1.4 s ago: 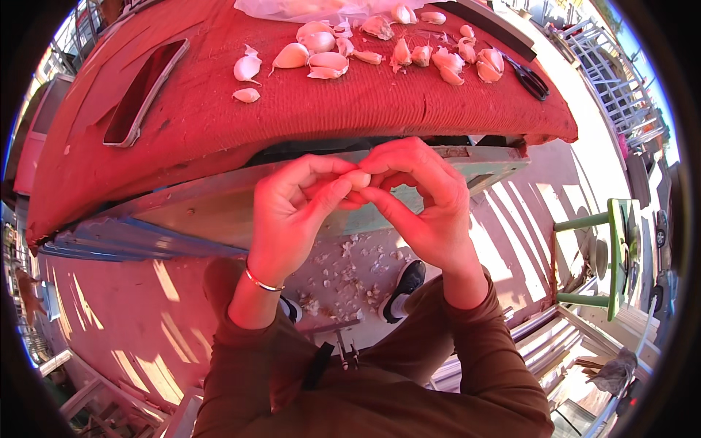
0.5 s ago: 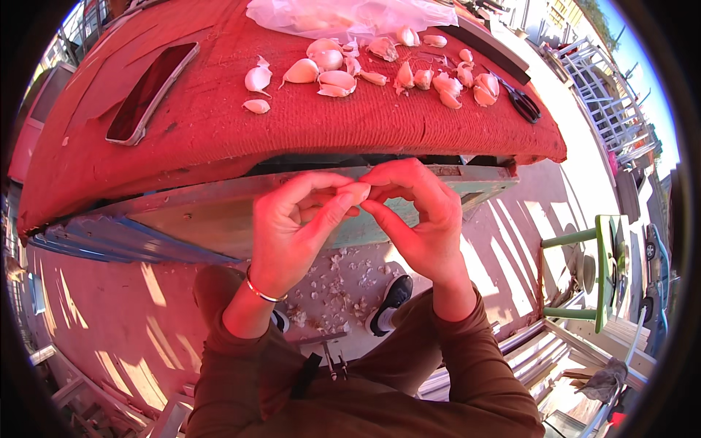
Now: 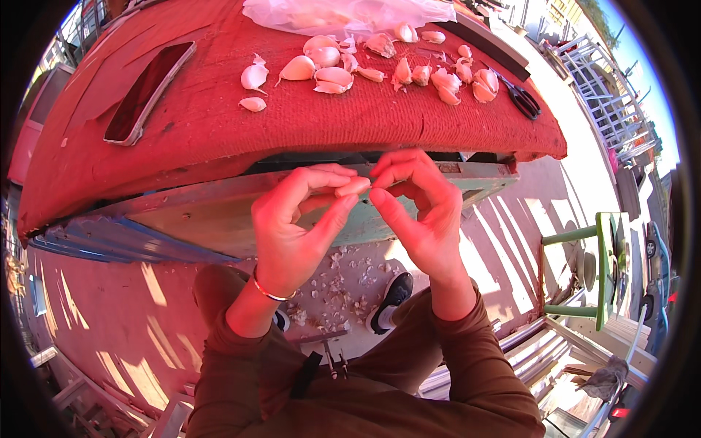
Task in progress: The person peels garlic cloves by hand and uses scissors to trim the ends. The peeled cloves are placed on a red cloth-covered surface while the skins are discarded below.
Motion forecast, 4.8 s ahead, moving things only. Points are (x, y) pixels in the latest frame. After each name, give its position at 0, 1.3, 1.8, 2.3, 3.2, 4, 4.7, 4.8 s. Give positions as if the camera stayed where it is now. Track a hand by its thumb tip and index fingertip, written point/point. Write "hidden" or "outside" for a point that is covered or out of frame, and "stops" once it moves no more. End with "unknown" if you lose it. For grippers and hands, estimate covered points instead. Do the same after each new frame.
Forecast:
garlic clove: (353, 187) (348, 185) (350, 188) (349, 189) (350, 189) (343, 189) (339, 187) (337, 188)
left hand: (350, 197)/(346, 181) (343, 189)/(338, 177) (342, 188)/(340, 181) (343, 186)/(337, 175) (347, 202)/(341, 170) (340, 201)/(333, 169) (335, 197)/(328, 168) (334, 198)/(325, 168)
right hand: (373, 196)/(376, 187) (367, 197)/(370, 172) (362, 198)/(371, 184) (359, 198)/(369, 187) (366, 201)/(366, 185) (357, 200)/(363, 186) stops

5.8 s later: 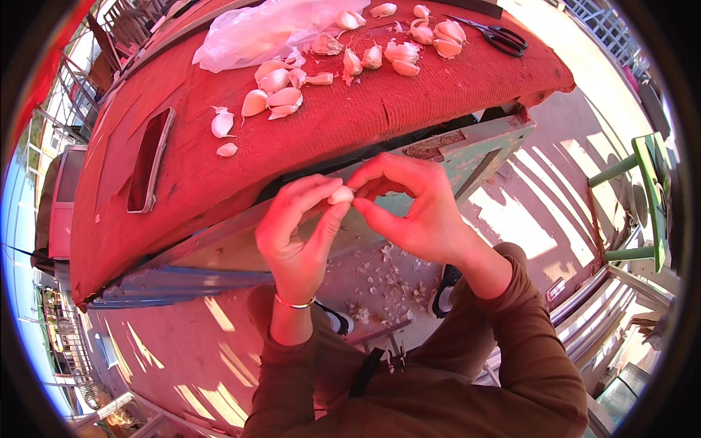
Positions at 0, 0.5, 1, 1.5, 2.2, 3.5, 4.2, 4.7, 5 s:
left hand: (345, 202)/(333, 185) (351, 211)/(342, 189) (326, 202)/(328, 185) (326, 203)/(330, 186) (326, 203)/(330, 187) (315, 198)/(335, 194) (339, 197)/(330, 186) (353, 208)/(326, 192) (344, 205)/(333, 190)
right hand: (364, 205)/(354, 189) (369, 205)/(366, 197) (358, 224)/(355, 207) (356, 222)/(349, 197) (356, 223)/(354, 201) (354, 219)/(353, 203) (360, 207)/(356, 191) (372, 205)/(368, 195) (379, 202)/(379, 192)

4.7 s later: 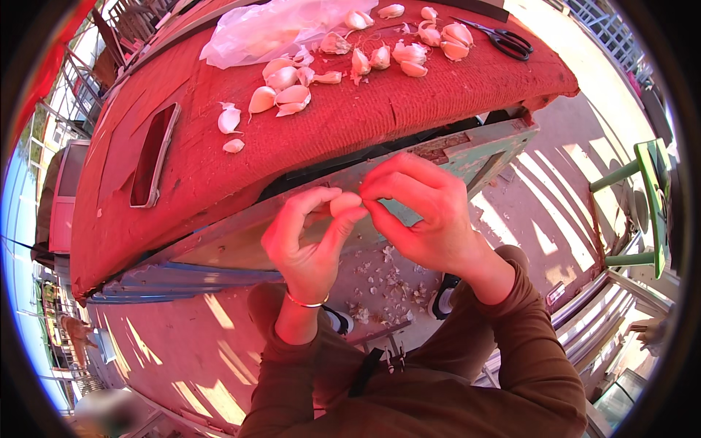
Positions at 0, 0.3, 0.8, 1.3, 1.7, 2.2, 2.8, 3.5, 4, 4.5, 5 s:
garlic clove: (345, 204) (347, 205) (344, 197) (352, 205) (349, 204) (349, 211) (349, 212) (351, 215) (352, 215) (350, 198) (350, 190)
left hand: (357, 207)/(331, 191) (348, 205)/(337, 189) (346, 198)/(342, 178) (356, 207)/(351, 186) (340, 197)/(350, 191) (337, 193)/(352, 203) (338, 191)/(355, 206) (345, 190)/(356, 221) (347, 190)/(358, 219) (350, 196)/(358, 191) (348, 192)/(353, 184)
right hand: (376, 205)/(373, 195) (383, 201)/(383, 192) (373, 205)/(367, 191) (376, 207)/(376, 202) (371, 215)/(362, 197) (366, 218)/(357, 200) (371, 219)/(359, 202) (369, 223)/(358, 212) (369, 222)/(363, 211) (375, 200)/(379, 194) (365, 204)/(375, 197)

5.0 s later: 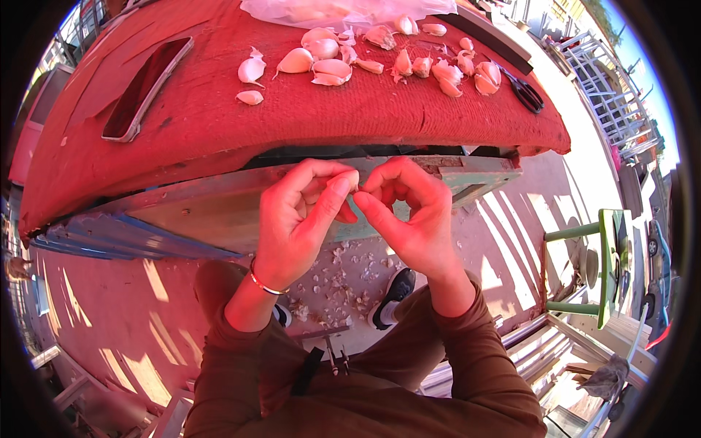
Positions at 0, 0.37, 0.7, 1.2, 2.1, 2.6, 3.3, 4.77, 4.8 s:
garlic clove: (347, 181) (344, 179) (344, 178) (344, 178) (354, 182) (356, 182) (354, 178) (365, 178) (364, 178)
left hand: (347, 182)/(351, 175) (340, 176)/(351, 175) (336, 170)/(352, 175) (330, 166)/(350, 166) (352, 193)/(356, 163) (349, 197)/(357, 167) (349, 188)/(353, 156) (342, 185)/(342, 173) (342, 185)/(342, 173)
right hand: (359, 198)/(370, 194) (377, 186)/(387, 185) (376, 186)/(382, 179) (363, 195)/(366, 175) (371, 199)/(375, 187) (368, 199)/(379, 182) (366, 195)/(371, 170) (362, 191)/(361, 167) (362, 191)/(361, 167)

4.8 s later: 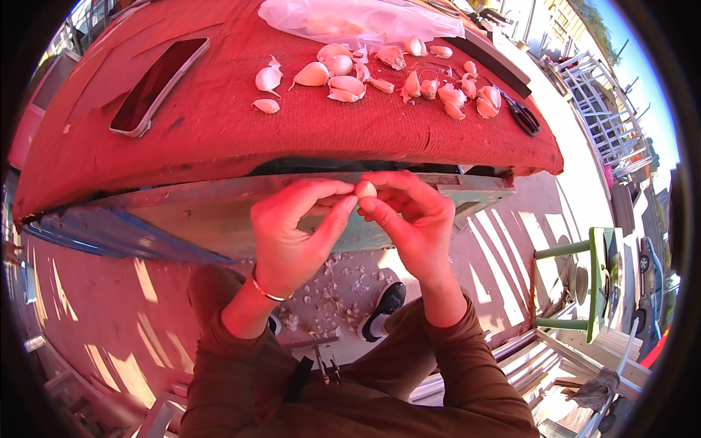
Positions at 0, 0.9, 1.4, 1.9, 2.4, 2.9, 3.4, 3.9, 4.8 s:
garlic clove: (366, 192) (360, 198) (362, 192) (359, 197) (359, 199) (363, 194) (363, 199) (361, 201) (358, 205)
left hand: (345, 198)/(345, 185) (341, 199)/(342, 194) (342, 203)/(344, 190) (340, 206)/(344, 193) (335, 200)/(340, 193) (340, 208)/(345, 194) (319, 211)/(334, 192) (339, 209)/(344, 194) (337, 204)/(344, 194)

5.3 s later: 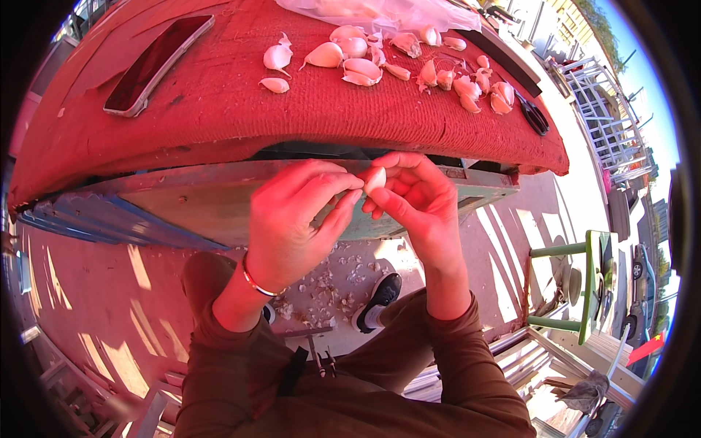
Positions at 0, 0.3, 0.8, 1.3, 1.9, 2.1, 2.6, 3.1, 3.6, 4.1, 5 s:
garlic clove: (375, 181) (372, 185) (366, 184) (360, 183) (347, 192) (354, 201) (374, 202) (371, 199) (377, 198) (369, 198) (341, 193)
left hand: (347, 191)/(353, 180) (344, 193)/(351, 182) (325, 186)/(330, 176) (354, 193)/(356, 169) (342, 206)/(339, 183) (346, 214)/(346, 191) (360, 211)/(358, 182) (352, 207)/(353, 176) (355, 205)/(355, 168) (349, 207)/(353, 173) (325, 202)/(335, 171)
right hand: (376, 193)/(376, 163) (372, 199)/(373, 168) (374, 196)/(365, 169) (376, 195)/(371, 174) (366, 205)/(361, 192) (370, 216)/(368, 197) (396, 218)/(393, 213) (387, 222)/(402, 202) (393, 215)/(412, 208) (385, 215)/(402, 208) (385, 214)/(395, 202)

